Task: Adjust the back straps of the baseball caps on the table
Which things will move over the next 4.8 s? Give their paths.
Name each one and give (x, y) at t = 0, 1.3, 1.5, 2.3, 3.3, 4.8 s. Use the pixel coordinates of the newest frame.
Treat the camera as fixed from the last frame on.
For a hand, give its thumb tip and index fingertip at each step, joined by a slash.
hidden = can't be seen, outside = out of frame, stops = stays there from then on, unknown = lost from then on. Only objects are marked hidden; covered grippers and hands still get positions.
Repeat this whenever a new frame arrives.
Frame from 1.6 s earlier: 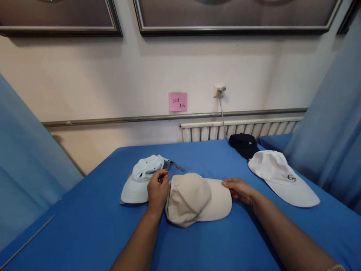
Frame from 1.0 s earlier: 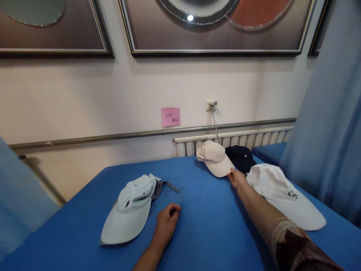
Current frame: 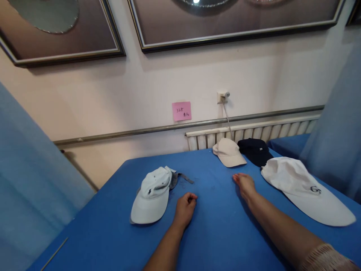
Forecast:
pale blue baseball cap: (153, 193) (205, 197) (206, 191) (203, 186) (193, 187) (194, 188)
left hand: (194, 200)/(197, 199) (185, 182)/(189, 175) (188, 178)/(191, 172) (210, 206)/(215, 204) (188, 204)/(194, 201) (208, 216)/(208, 218)
right hand: (235, 172)/(235, 171) (237, 178)/(236, 180) (228, 186)/(229, 184) (222, 197)/(223, 196) (200, 217)/(200, 210) (214, 207)/(209, 205)

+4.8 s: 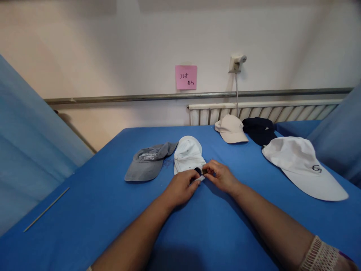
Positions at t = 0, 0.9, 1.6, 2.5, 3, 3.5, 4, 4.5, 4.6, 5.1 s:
left hand: (201, 181)/(200, 183) (197, 174)/(199, 175) (198, 174)/(199, 175) (198, 174)/(199, 175) (198, 176)/(199, 177) (196, 176)/(199, 176) (196, 174)/(196, 175) (197, 176)/(199, 178) (197, 177)/(199, 178) (198, 176)/(199, 174)

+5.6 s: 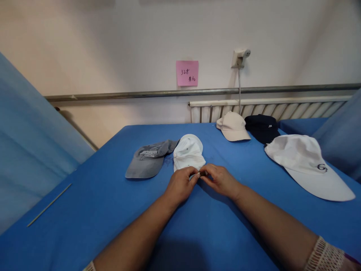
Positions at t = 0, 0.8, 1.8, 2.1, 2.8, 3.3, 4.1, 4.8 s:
left hand: (199, 176)/(201, 178) (197, 174)/(198, 175) (197, 174)/(199, 173) (198, 174)/(197, 172) (192, 168)/(192, 164) (198, 172)/(197, 170) (199, 173)/(198, 171) (199, 175)/(199, 173)
right hand: (203, 178)/(200, 175) (203, 176)/(201, 174) (204, 174)/(202, 172) (203, 176)/(200, 172) (206, 163)/(208, 162) (205, 165)/(206, 161) (206, 165)/(207, 167) (208, 164)/(211, 168)

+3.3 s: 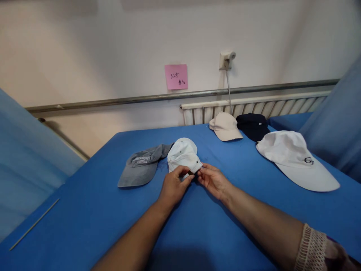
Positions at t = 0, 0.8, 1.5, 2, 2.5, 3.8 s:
right hand: (199, 168)/(200, 164) (199, 168)/(201, 170) (201, 167)/(204, 171) (196, 173)/(199, 172) stops

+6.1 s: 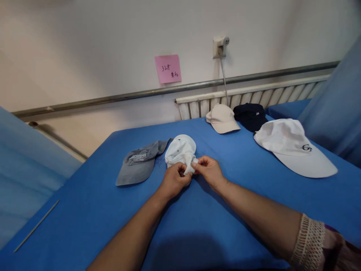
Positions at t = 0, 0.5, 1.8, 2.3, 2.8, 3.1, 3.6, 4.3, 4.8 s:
left hand: (193, 173)/(188, 175) (189, 171)/(185, 173) (183, 169)/(185, 159) (178, 167)/(181, 162) (184, 175)/(186, 163) (182, 171)/(184, 165) (182, 173)/(187, 162) (189, 176)/(188, 172) (188, 174)/(186, 175)
right hand: (191, 164)/(197, 166) (197, 156)/(195, 164) (193, 162)/(194, 165) (192, 167)/(188, 164) (192, 171)/(190, 167) (193, 172)/(190, 166) (195, 166)/(191, 166) (193, 170)/(196, 172) (190, 171)/(192, 175)

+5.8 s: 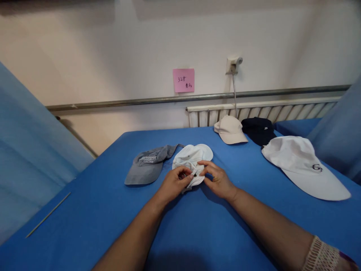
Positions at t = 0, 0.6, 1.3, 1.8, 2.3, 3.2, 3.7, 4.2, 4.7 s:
left hand: (194, 176)/(193, 176) (195, 184)/(193, 180) (195, 177)/(191, 177) (195, 179)/(193, 183) (197, 179)/(193, 183) (200, 186)/(196, 183) (193, 176)/(193, 177) (193, 176)/(192, 179) (194, 178)/(190, 179)
right hand: (205, 178)/(200, 177) (204, 183)/(200, 180) (203, 179)/(199, 175) (202, 179)/(198, 175) (203, 179)/(198, 176) (204, 175)/(201, 173) (201, 180)/(198, 171) (200, 183)/(195, 180) (200, 185)/(196, 183)

